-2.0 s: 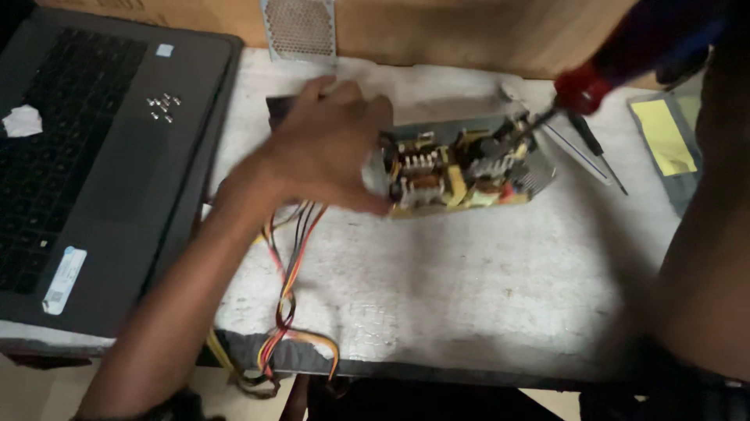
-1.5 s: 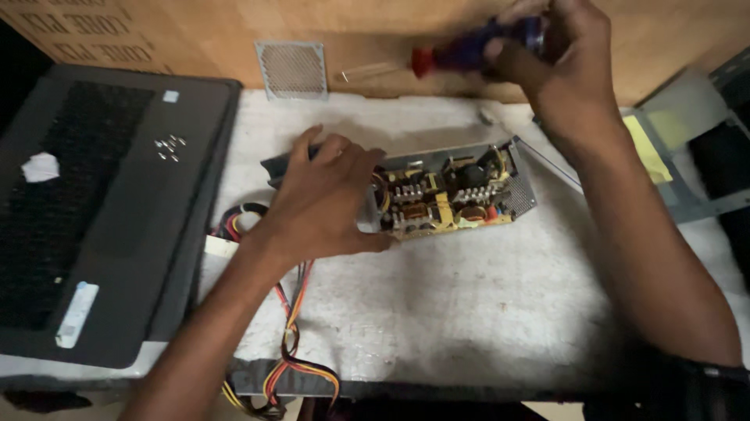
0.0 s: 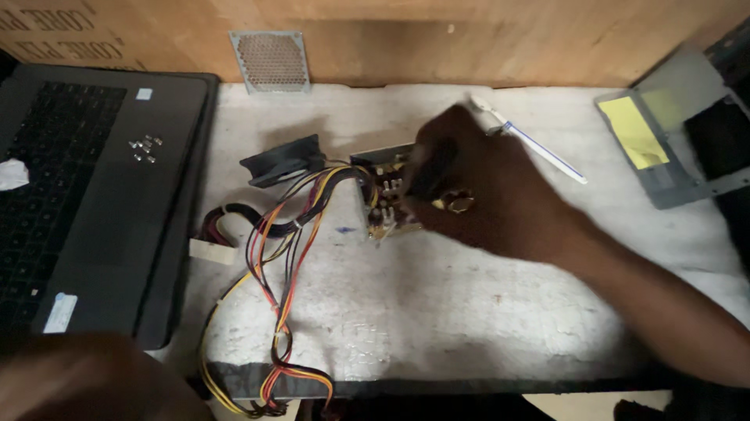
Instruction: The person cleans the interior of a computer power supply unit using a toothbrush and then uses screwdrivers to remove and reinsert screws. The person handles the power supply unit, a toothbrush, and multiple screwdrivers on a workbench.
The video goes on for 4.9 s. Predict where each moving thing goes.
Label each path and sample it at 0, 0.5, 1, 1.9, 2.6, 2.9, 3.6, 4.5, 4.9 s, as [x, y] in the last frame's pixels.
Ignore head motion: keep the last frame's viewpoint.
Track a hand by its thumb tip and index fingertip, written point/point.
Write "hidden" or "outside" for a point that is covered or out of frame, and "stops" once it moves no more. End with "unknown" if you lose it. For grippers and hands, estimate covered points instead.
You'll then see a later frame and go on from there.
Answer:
open power supply unit with cables: [404, 187] [404, 187] [404, 187] [444, 159] [441, 158] [441, 162] [438, 186] stops
thin black screwdriver: [429, 173] [415, 194] [383, 215] [376, 215] [372, 206] [375, 203] [382, 198] stops
right hand: [418, 199]/[436, 151] [402, 218]/[414, 184] [384, 239]/[385, 208] [383, 229]/[364, 203] [364, 228]/[378, 193] [388, 240]/[370, 218] [372, 212]/[387, 174] [384, 219]/[393, 180] [392, 206]/[404, 172]

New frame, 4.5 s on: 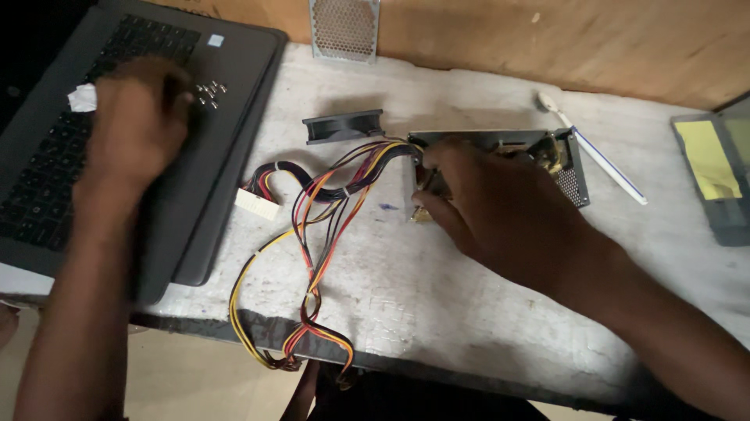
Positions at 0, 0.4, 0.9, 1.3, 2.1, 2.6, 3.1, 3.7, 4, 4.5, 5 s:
open power supply unit with cables: [510, 154] [510, 154] [510, 154] [510, 154] [510, 154] [510, 154] [521, 179] stops
thin black screwdriver: [429, 182] [429, 180] [616, 53] [581, 76] [563, 86] [623, 51] [667, 225] [629, 234] [626, 232] [614, 217] [604, 186]
small silver screw: hidden hidden [398, 58] [393, 74] [386, 73] [427, 66] [557, 222] [544, 219] [542, 218] hidden hidden
left hand: [184, 101]/[183, 83] [179, 79]/[187, 69] [389, 63]/[396, 47] [383, 82]/[392, 70] [380, 83]/[386, 69] [418, 107]/[421, 83] [496, 226]/[519, 120] [495, 213]/[525, 128] stops
right hand: [426, 204]/[441, 167] [436, 193]/[454, 161] [680, 61]/[720, 42] [626, 81]/[681, 65] [604, 83]/[729, 53] [689, 60]/[749, 42] [696, 230]/[744, 213] [626, 236]/[675, 227] [628, 234]/[675, 227] [597, 223]/[627, 209] [588, 198]/[611, 173]

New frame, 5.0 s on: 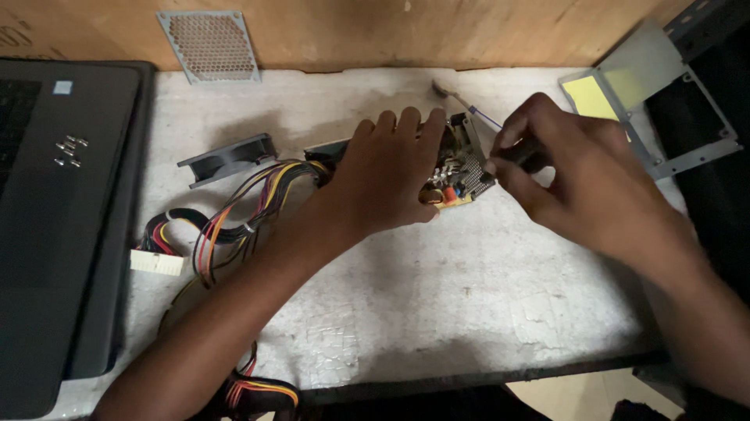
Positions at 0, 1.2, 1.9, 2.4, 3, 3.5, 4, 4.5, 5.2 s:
open power supply unit with cables: [443, 166] [434, 167] [397, 165] [392, 171] [392, 171] [392, 171] [392, 171] [442, 165] [442, 166]
thin black screwdriver: [513, 158] [549, 194] [569, 182] [606, 155] [612, 150] [609, 150] [617, 144] [546, 189] [541, 217]
small silver screw: hidden [473, 207] [473, 207] [480, 169] [465, 150] [471, 147] [474, 146] [471, 194] hidden
left hand: [427, 203]/[434, 112] [439, 207]/[469, 129] [458, 209]/[480, 147] [483, 183]/[467, 174] [457, 158]/[458, 149] [459, 153]/[465, 147] [449, 147]/[450, 116] [441, 193]/[441, 136] [440, 196]/[438, 143]
right hand: [502, 172]/[516, 144] [555, 179]/[571, 163] [604, 168]/[629, 154] [665, 137]/[682, 140] [691, 152]/[688, 153] [669, 145]/[682, 156] [649, 144]/[680, 144] [536, 190]/[573, 172] [534, 228]/[570, 218]

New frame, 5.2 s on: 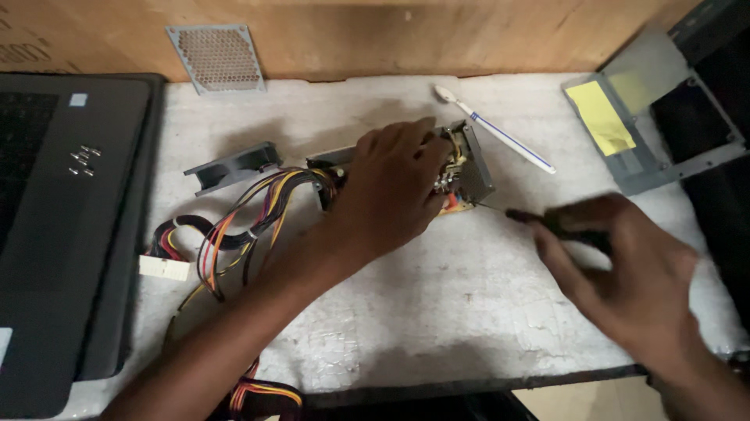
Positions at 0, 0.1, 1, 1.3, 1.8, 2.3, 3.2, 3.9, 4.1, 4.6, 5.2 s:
open power supply unit with cables: [443, 172] [443, 173] [444, 173] [443, 172] [443, 172] [442, 173] [383, 179] stops
thin black screwdriver: [545, 222] [553, 242] [536, 252] [536, 251] [535, 251] [529, 186] [521, 166] [519, 166] [525, 162] [545, 161] [592, 127]
left hand: [444, 201]/[441, 149] [445, 200]/[442, 149] [445, 203]/[441, 147] [446, 205]/[441, 150] [445, 204]/[442, 146] [443, 201]/[443, 148] [483, 195]/[479, 182] [500, 202]/[485, 178] [495, 199]/[482, 177] [465, 188]/[473, 161] [465, 168]/[466, 156]
right hand: [538, 234]/[574, 224] [553, 248]/[597, 241] [538, 263]/[577, 266] [535, 263]/[572, 265] [532, 263]/[565, 256] [505, 199]/[532, 183] [507, 183]/[509, 154] [496, 173]/[518, 150] [494, 169]/[520, 153] [549, 146]/[571, 127] [646, 90]/[669, 87]

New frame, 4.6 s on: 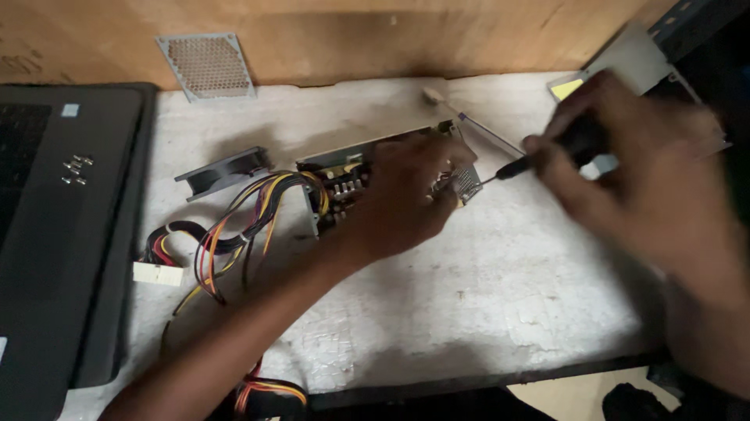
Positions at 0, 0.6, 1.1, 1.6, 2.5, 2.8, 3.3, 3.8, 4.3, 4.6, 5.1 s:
open power supply unit with cables: [369, 180] [369, 180] [369, 180] [369, 180] [381, 184] [379, 186] [377, 184] [376, 183] [375, 180] [393, 179] [393, 179]
thin black screwdriver: [533, 159] [578, 125] [582, 115] [574, 122] [539, 174] [522, 185] [517, 184] [516, 185] [508, 190] [513, 178] [518, 177]
small silver screw: hidden [460, 158] [444, 133] [443, 132] [461, 200] [461, 200] hidden hidden hidden hidden hidden
left hand: [457, 188]/[464, 161] [456, 168]/[457, 156] [431, 141]/[434, 129] [431, 141]/[437, 134] [437, 185]/[439, 146] [434, 198]/[447, 152] [437, 203]/[447, 152] [437, 206]/[446, 155] [434, 197]/[444, 159] [408, 204]/[430, 184] [414, 260]/[409, 243]
right hand: [537, 144]/[558, 125] [627, 87]/[650, 83] [643, 95]/[671, 90] [616, 94]/[679, 87] [534, 167]/[565, 154] [509, 179]/[532, 168] [503, 184]/[523, 171] [498, 186]/[517, 176] [498, 194]/[523, 178] [499, 182]/[529, 162] [505, 175]/[526, 163]

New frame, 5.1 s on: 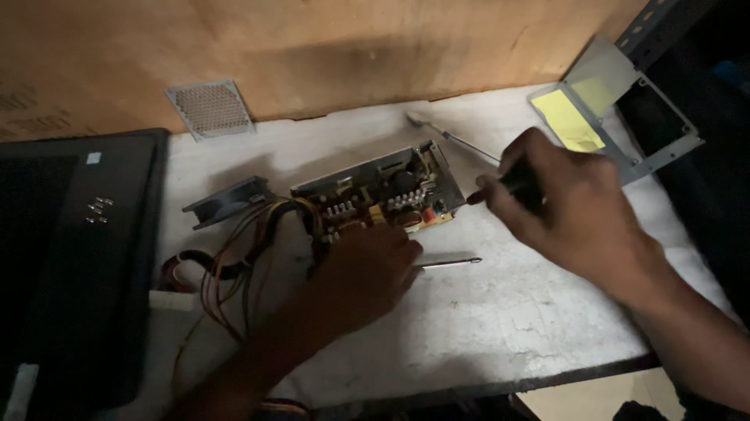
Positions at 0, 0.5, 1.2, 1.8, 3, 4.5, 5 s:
large red and blue screwdriver: [424, 265] [424, 265] [390, 268] [361, 271] [509, 132] [534, 124] [527, 177]
thin black screwdriver: [506, 187] [508, 188] [326, 346] hidden hidden hidden hidden
small silver screw: hidden hidden hidden [355, 185] [349, 170] [396, 192] [442, 231]
left hand: [415, 275]/[410, 258] [418, 233]/[416, 209] [406, 230]/[411, 212] [353, 194]/[356, 186] [335, 181]/[333, 172] [350, 195]/[344, 153] [370, 240]/[367, 176]
right hand: [493, 186]/[513, 174] [521, 165]/[553, 155] [393, 332]/[381, 298] [379, 293]/[360, 256] [521, 149]/[619, 94] [541, 120]/[626, 39] [523, 184]/[576, 108]

